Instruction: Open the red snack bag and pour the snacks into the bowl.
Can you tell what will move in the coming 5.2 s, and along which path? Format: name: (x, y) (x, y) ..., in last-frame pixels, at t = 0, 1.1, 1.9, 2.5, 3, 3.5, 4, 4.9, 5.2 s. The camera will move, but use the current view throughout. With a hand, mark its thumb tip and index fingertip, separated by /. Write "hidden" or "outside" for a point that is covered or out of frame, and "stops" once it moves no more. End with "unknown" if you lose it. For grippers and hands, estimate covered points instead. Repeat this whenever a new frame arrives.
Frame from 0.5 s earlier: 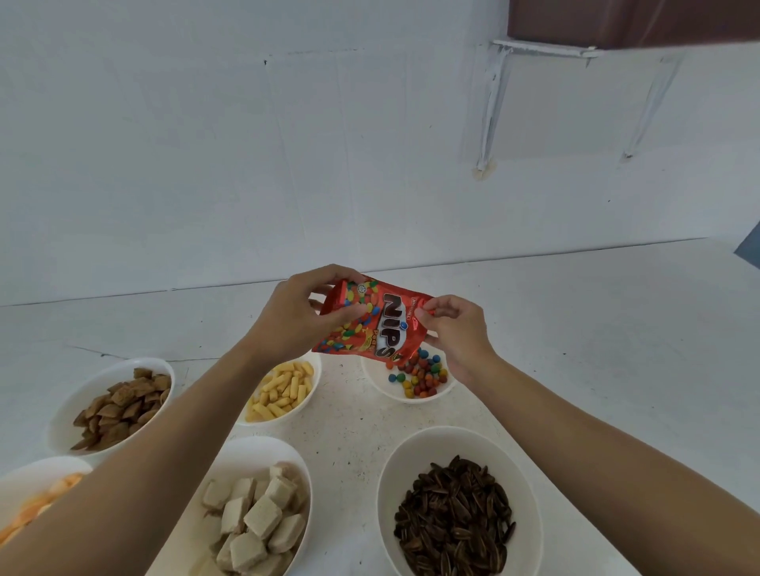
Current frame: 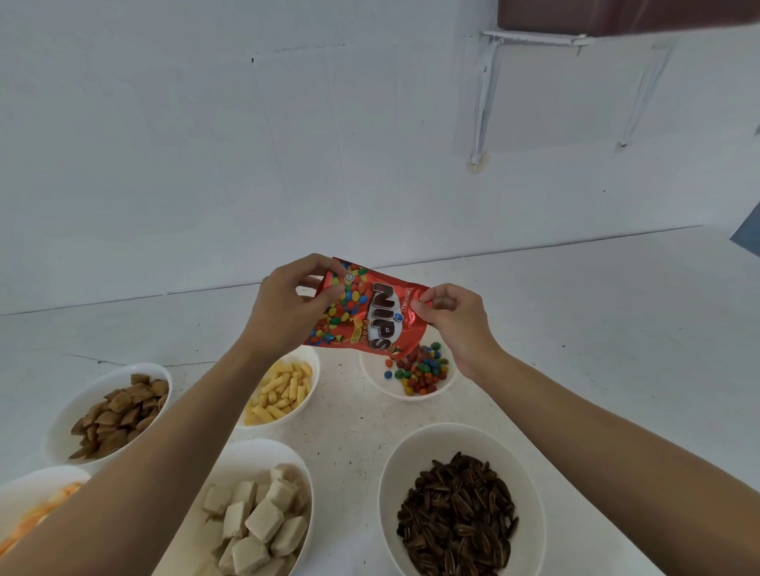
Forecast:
red Nips snack bag: (369, 310) (368, 309) (387, 289) (385, 298) (378, 312) (389, 314) (377, 338) (375, 325) (387, 329)
left hand: (339, 281)/(340, 272) (350, 273)/(364, 249) (369, 289)/(377, 257) (367, 281)/(376, 266) (372, 291)/(363, 273) (367, 308)/(376, 283) (348, 317)/(352, 293) (339, 268)/(341, 270) (351, 294)/(352, 273)
right hand: (414, 302)/(421, 301) (407, 311)/(417, 311) (428, 300)/(439, 298) (421, 312)/(431, 304) (422, 296)/(429, 289) (409, 256)/(422, 246) (407, 287)/(413, 297) (400, 268)/(385, 254) (406, 273)/(395, 267)

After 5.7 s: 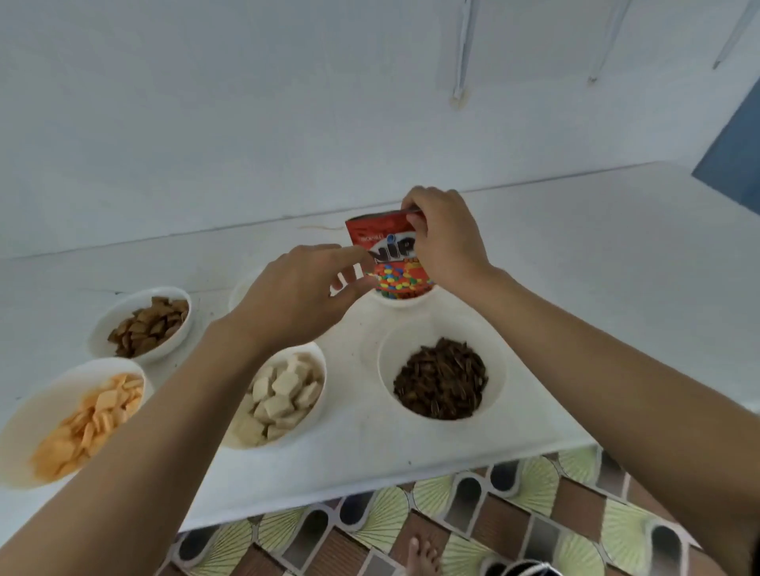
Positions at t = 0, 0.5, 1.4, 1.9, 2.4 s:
red Nips snack bag: (391, 254) (487, 436) outside outside hidden
left hand: (376, 274)/(375, 266) outside/(474, 551) outside outside outside
right hand: (419, 215)/(407, 214) (560, 410)/(540, 400) outside outside outside

